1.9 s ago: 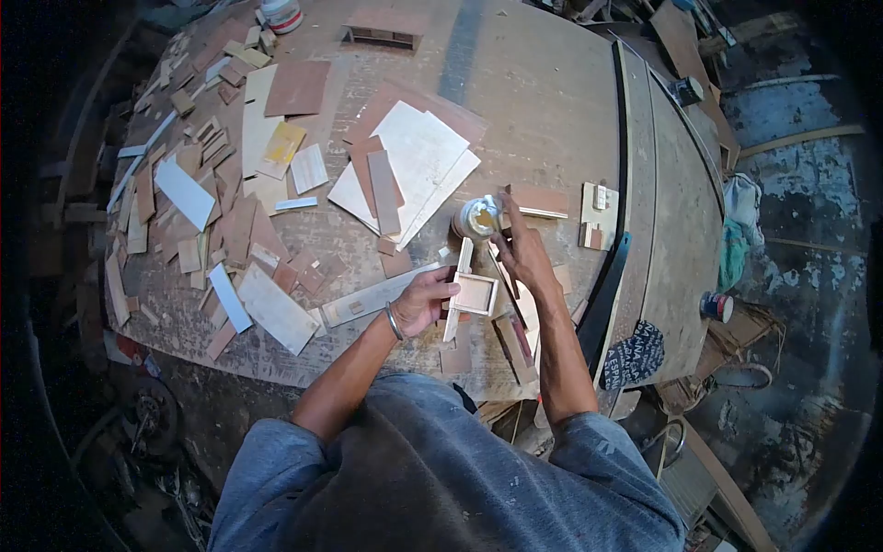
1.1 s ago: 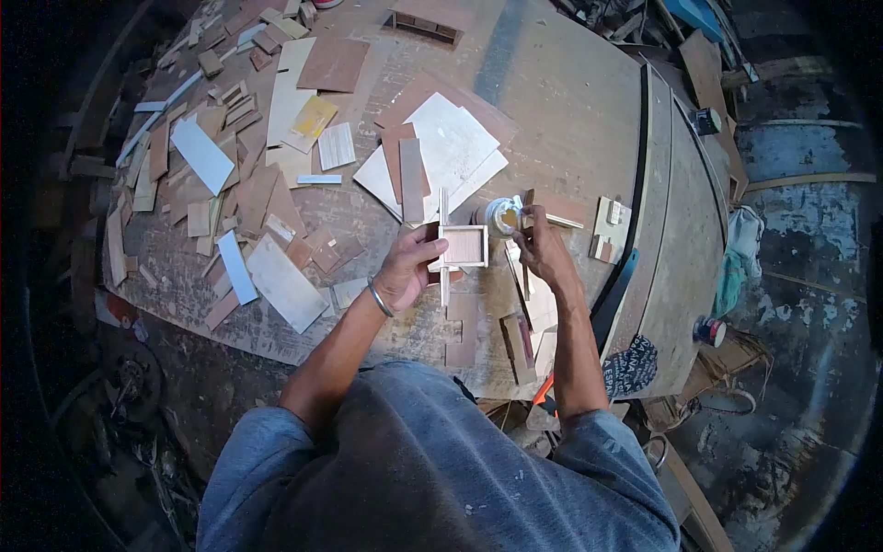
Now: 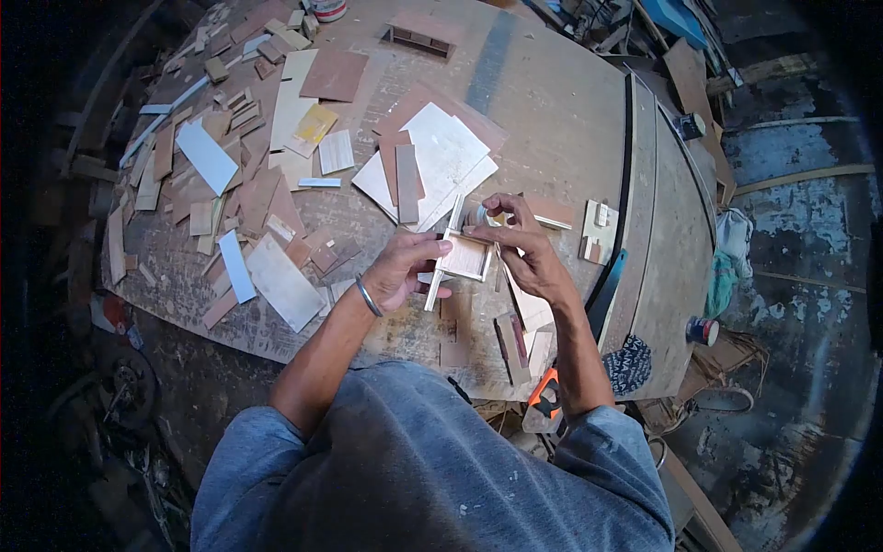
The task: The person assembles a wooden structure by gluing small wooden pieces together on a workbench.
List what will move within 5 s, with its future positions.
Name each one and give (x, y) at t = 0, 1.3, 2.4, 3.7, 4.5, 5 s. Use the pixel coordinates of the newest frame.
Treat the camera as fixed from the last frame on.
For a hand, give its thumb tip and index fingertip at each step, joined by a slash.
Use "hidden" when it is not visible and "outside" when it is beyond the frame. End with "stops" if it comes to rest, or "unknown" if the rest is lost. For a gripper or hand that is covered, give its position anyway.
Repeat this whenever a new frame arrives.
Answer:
small wooden box frame on a long strip: (459, 257) (447, 277) (448, 264) (449, 258) (444, 258) (451, 273)
left hand: (445, 244)/(455, 246) (432, 266)/(449, 260) (433, 255)/(447, 246) (432, 258)/(443, 236) (430, 256)/(446, 245) (438, 275)/(443, 248)
right hand: (508, 251)/(472, 233) (532, 299)/(493, 273) (525, 312)/(488, 287) (503, 327)/(486, 293) (491, 322)/(469, 281) (487, 304)/(479, 258)

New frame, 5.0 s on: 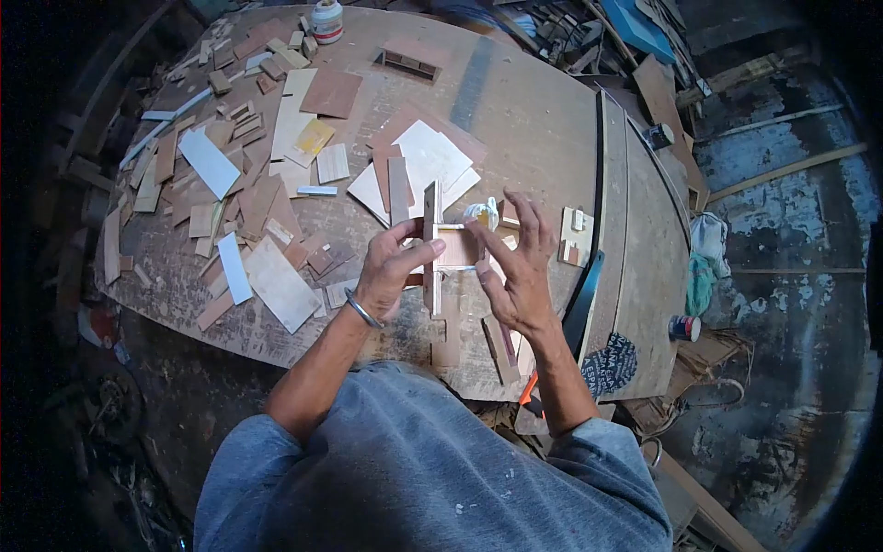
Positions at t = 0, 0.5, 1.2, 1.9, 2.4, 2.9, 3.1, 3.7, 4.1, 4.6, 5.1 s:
small wooden box frame on a long strip: (447, 247) (439, 249) (448, 229) (452, 245) (458, 256) (455, 258) (449, 257) (450, 247) (454, 250) (458, 255) (459, 258)
left hand: (437, 244)/(439, 229) (430, 244)/(431, 235) (440, 220)/(445, 220) (444, 232)/(448, 237) (449, 244)/(454, 241) (446, 246)/(452, 245) (440, 246)/(446, 245) (440, 236)/(448, 238) (444, 237)/(451, 239) (451, 242)/(456, 243) (451, 245)/(457, 247)
right hand: (481, 267)/(472, 228) (518, 222)/(520, 200) (493, 219)/(498, 201) (495, 221)/(486, 188) (497, 228)/(462, 211) (515, 229)/(490, 206) (510, 224)/(506, 195) (488, 226)/(490, 207) (485, 218)/(469, 192) (500, 227)/(471, 213) (503, 233)/(468, 222)

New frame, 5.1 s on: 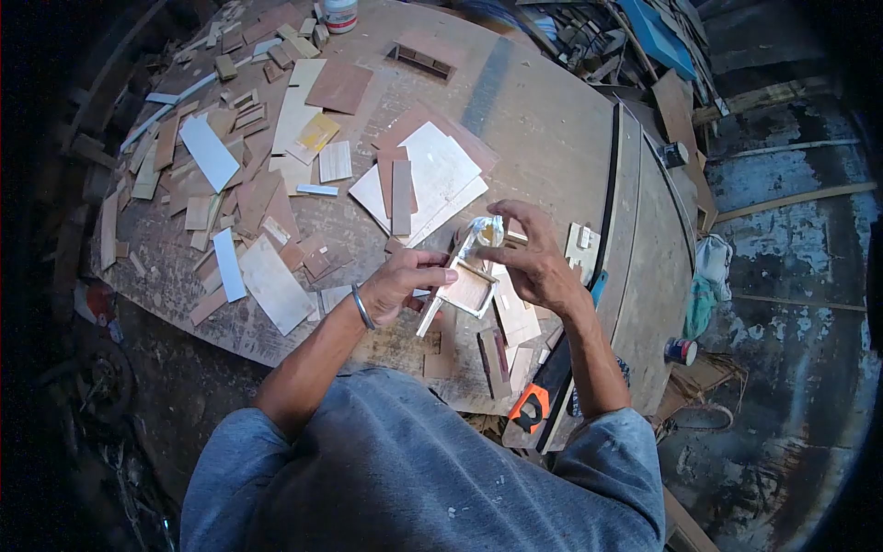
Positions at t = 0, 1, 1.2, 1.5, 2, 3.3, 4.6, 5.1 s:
small wooden box frame on a long strip: (459, 286) (458, 290) (459, 282) (456, 264) (454, 272) (445, 273) (420, 243) (406, 219)
left hand: (452, 274)/(458, 271) (449, 281)/(455, 271) (450, 270)/(456, 267) (448, 255)/(454, 259) (446, 265)/(451, 266) (435, 267)/(443, 264) (413, 243)/(406, 234) (399, 215)/(394, 214)
right hand: (508, 263)/(472, 252) (528, 240)/(485, 232) (539, 261)/(533, 219) (481, 329)/(451, 297) (481, 338)/(444, 307) (473, 355)/(438, 331) (474, 328)/(472, 298) (495, 242)/(503, 220)

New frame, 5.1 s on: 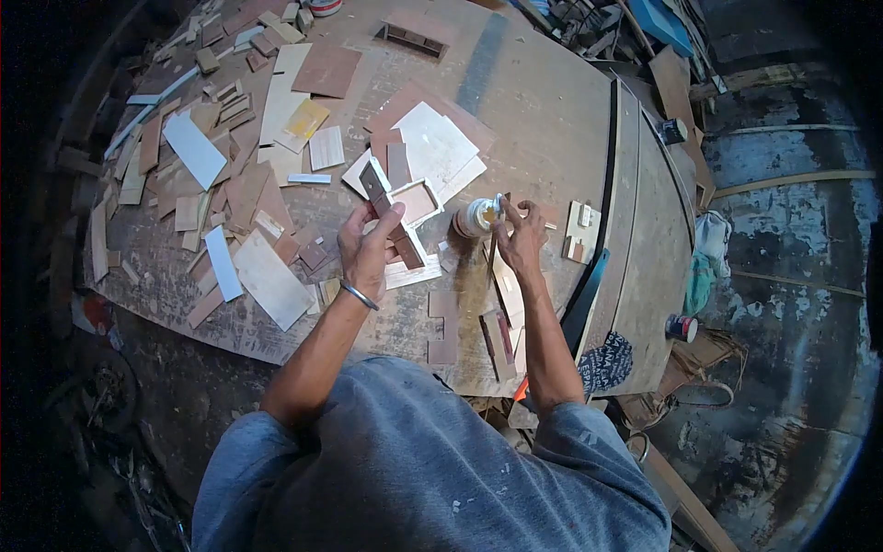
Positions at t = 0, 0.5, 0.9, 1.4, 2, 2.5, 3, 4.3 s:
small wooden box frame on a long strip: (406, 208) (407, 194) (406, 202) (406, 205) (419, 207) (427, 202) (428, 209) (443, 235)
left hand: (398, 205)/(392, 202) (401, 191)/(395, 189) (399, 200)/(393, 197) (398, 203)/(395, 201) (406, 205)/(410, 202) (415, 198)/(419, 197) (421, 208)/(417, 204) (439, 236)/(433, 224)
right hand: (497, 225)/(504, 202) (477, 252)/(480, 219) (445, 283)/(431, 255) (445, 303)/(430, 268) (501, 222)/(512, 201) (495, 219)/(508, 205) (462, 254)/(448, 234) (491, 241)/(458, 212)

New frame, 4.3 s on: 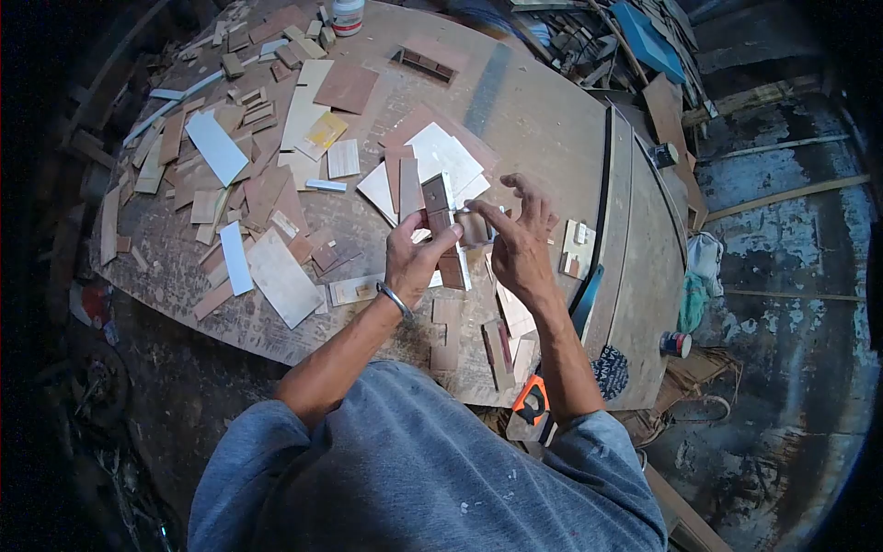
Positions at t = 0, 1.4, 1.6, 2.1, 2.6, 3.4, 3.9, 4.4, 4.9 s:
small wooden box frame on a long strip: (457, 229) (456, 291) (462, 299) (464, 310) (460, 315) (409, 310) (398, 339) (392, 342) (391, 329)
left hand: (454, 228)/(447, 221) (450, 286)/(450, 285) (456, 295)/(453, 291) (458, 307)/(458, 299) (455, 309)/(455, 307) (401, 305)/(407, 298) (390, 337)/(392, 332) (385, 341)/(388, 335) (385, 329)/(382, 320)
right hand: (499, 233)/(472, 206) (494, 305)/(476, 259) (515, 313)/(504, 255) (523, 333)/(528, 273) (501, 336)/(492, 282) (483, 372)/(515, 349) (444, 362)/(482, 342) (450, 345)/(481, 327) (445, 344)/(482, 325)

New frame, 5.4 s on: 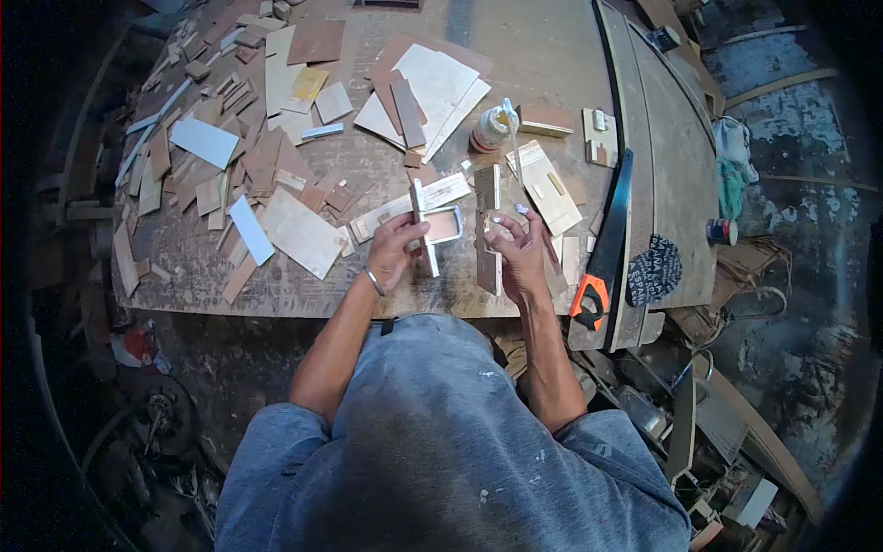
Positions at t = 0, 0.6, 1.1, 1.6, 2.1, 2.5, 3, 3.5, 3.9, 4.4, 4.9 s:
small wooden box frame on a long strip: (433, 226) (427, 271) (424, 286) (425, 292) (421, 280) (429, 285) (430, 266) (453, 279) (458, 243) (451, 246) (450, 245)
notched plywood panel: (488, 230) (471, 241) (482, 280) (477, 289) (469, 283) (473, 282) (474, 267) (509, 282) (484, 279) (441, 265) (432, 267)
left hand: (426, 224)/(427, 218) (410, 260)/(454, 252) (407, 274)/(445, 270) (411, 277)/(448, 276) (404, 269)/(440, 267) (411, 276)/(448, 271) (401, 259)/(447, 240) (429, 271)/(469, 266) (451, 240)/(452, 229) stops
right hand: (487, 236)/(517, 207) (467, 247)/(492, 207) (508, 238)/(501, 215) (514, 259)/(508, 253) (483, 319)/(468, 307) (487, 319)/(494, 312) (491, 313)/(498, 289) (513, 236)/(491, 216) (521, 240)/(511, 228) (497, 230)/(488, 221) (496, 227)/(485, 219)

